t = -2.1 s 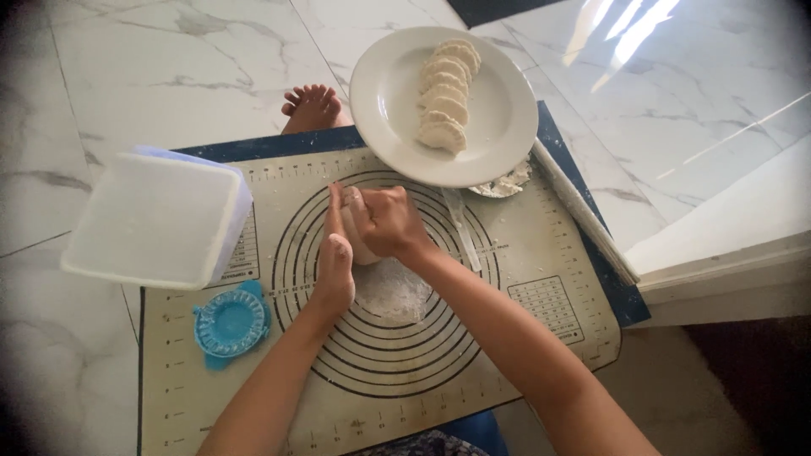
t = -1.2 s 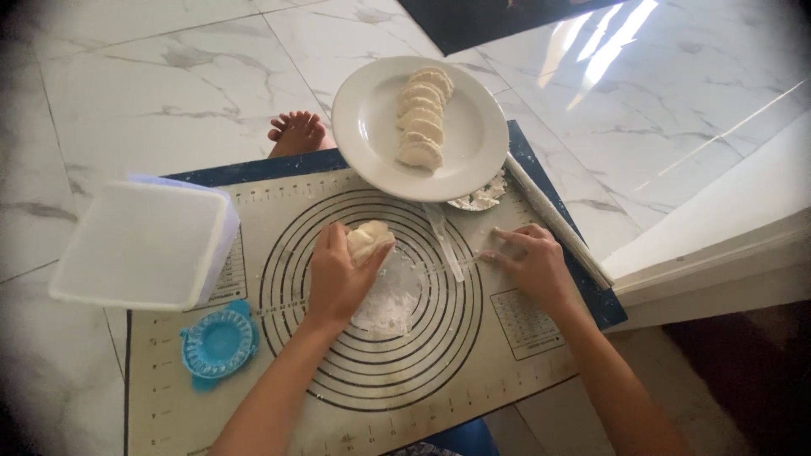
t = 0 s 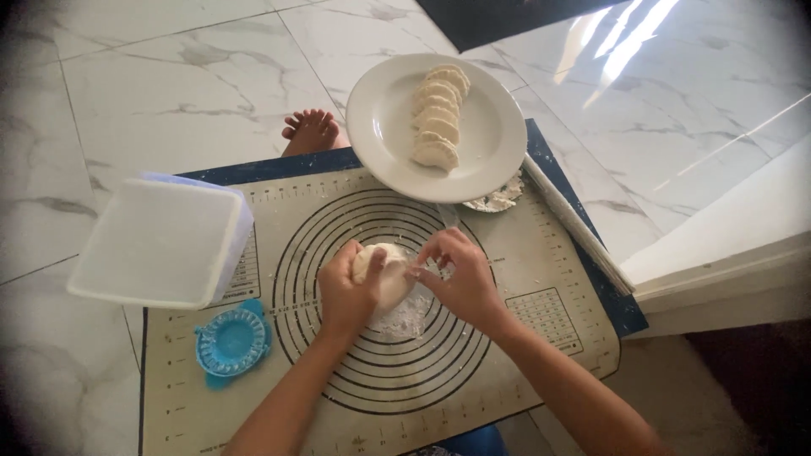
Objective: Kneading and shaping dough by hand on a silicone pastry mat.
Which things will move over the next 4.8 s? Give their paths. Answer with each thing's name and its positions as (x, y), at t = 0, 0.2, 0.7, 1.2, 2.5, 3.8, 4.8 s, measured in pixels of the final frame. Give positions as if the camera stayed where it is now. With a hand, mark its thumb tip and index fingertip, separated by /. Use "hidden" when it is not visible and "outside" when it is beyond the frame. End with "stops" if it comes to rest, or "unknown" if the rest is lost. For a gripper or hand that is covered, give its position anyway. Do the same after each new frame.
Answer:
ball of pale dough: (383, 272) (379, 268) (380, 262) (376, 263) (375, 280) (358, 264) (357, 269)
left hand: (386, 247)/(374, 270) (398, 256)/(370, 260) (399, 249)/(384, 232) (393, 241)/(382, 251) (354, 225)/(368, 255) (368, 240)/(358, 235) (330, 217)/(346, 250)
right hand: (413, 268)/(418, 256) (401, 273)/(392, 243) (401, 268)/(385, 245) (393, 234)/(376, 220) (381, 210)/(374, 261) (364, 264)/(365, 250) (366, 232)/(370, 224)

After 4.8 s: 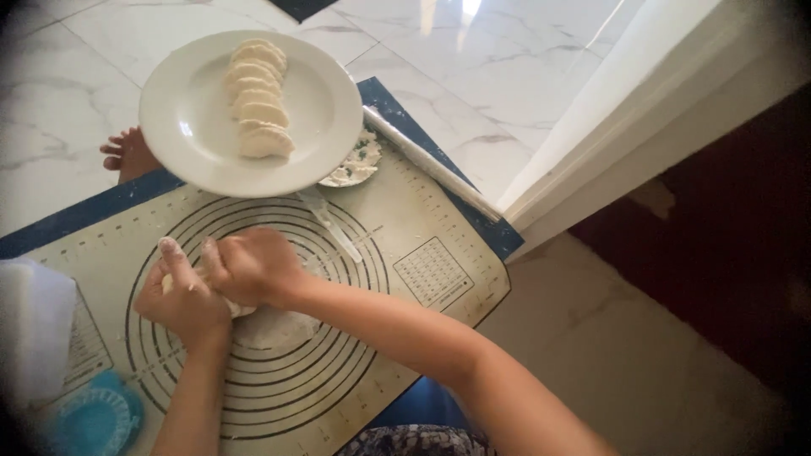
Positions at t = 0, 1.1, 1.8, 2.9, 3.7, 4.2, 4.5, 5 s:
ball of pale dough: (218, 291) (235, 287) (293, 291) (252, 293) (220, 301) (232, 298) (236, 288) (215, 278)
left hand: (165, 244)/(202, 274) (275, 263)/(246, 255) (329, 295)/(283, 260) (222, 250)/(232, 267) (160, 297)/(175, 232) (152, 282)/(156, 237) (154, 280)/(152, 251) (178, 262)/(199, 251)
right hand: (209, 249)/(212, 239) (266, 224)/(239, 252) (300, 207)/(259, 248) (277, 226)/(243, 238) (201, 267)/(216, 281) (193, 242)/(218, 274) (194, 237)/(218, 260) (214, 251)/(214, 253)

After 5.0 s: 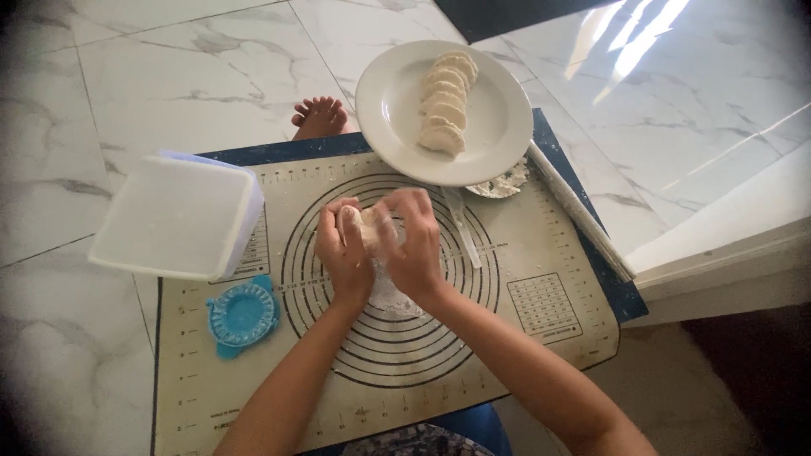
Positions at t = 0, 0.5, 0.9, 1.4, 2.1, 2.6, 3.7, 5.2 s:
ball of pale dough: (369, 231) (357, 220) (350, 218) (355, 226) (357, 230) (359, 235) (353, 231) (364, 230)
left hand: (348, 209)/(357, 205) (348, 199)/(353, 216) (338, 183)/(350, 208) (332, 182)/(354, 205) (349, 209)/(343, 200) (336, 192)/(354, 199) (308, 181)/(348, 214) (394, 205)/(327, 158)
right hand: (382, 208)/(377, 210) (361, 187)/(356, 232) (354, 176)/(359, 224) (363, 170)/(366, 218) (369, 243)/(368, 238) (352, 201)/(343, 218) (360, 189)/(357, 229) (387, 196)/(375, 200)

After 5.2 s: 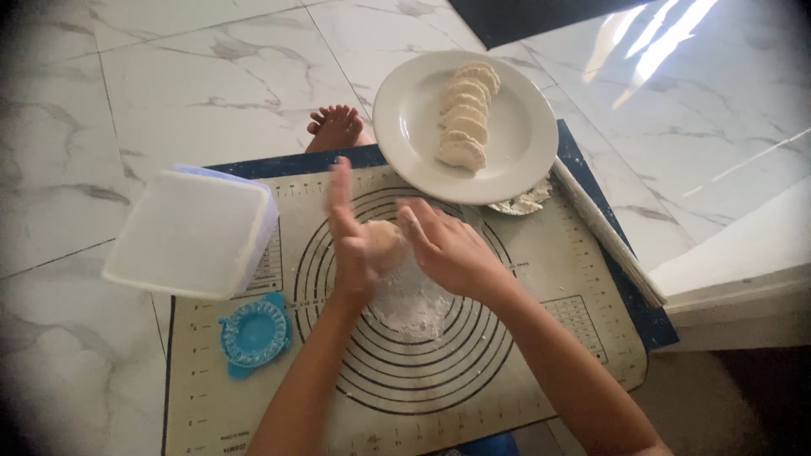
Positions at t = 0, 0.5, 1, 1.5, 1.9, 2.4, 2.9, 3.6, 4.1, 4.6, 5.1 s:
ball of pale dough: (383, 246) (369, 258) (368, 253) (369, 262) (352, 228) (357, 225) (357, 225) (359, 225) (369, 231) (378, 277) (404, 286)
left hand: (414, 218)/(345, 172) (315, 261)/(282, 200) (325, 257)/(297, 193) (310, 235)/(294, 189) (327, 209)/(333, 191) (336, 213)/(359, 205) (356, 198)/(360, 213) (348, 196)/(357, 217) (362, 187)/(366, 220) (350, 250)/(357, 224) (376, 284)/(344, 224)
right hand: (407, 212)/(394, 213) (357, 221)/(354, 240) (361, 230)/(366, 238) (371, 216)/(370, 246) (359, 212)/(356, 213) (364, 197)/(347, 213) (373, 192)/(369, 230) (376, 200)/(379, 187) (384, 192)/(379, 229) (393, 258)/(401, 266) (373, 262)/(399, 282)

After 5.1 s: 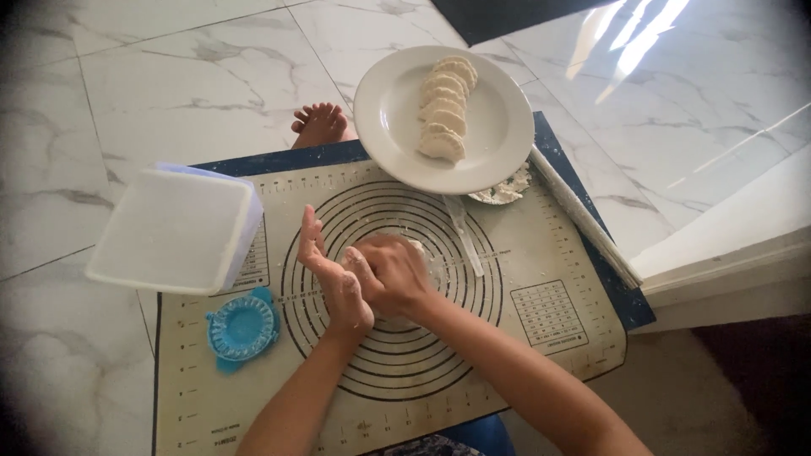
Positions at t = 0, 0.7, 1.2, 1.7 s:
ball of pale dough: (380, 279) (359, 273) (344, 235) (357, 259)
left hand: (351, 276)/(320, 221) (344, 282)/(316, 218) (300, 258)/(297, 204) (357, 249)/(367, 240)
right hand: (348, 256)/(376, 276) (350, 246)/(369, 275) (385, 174)/(339, 197) (347, 177)/(345, 192)

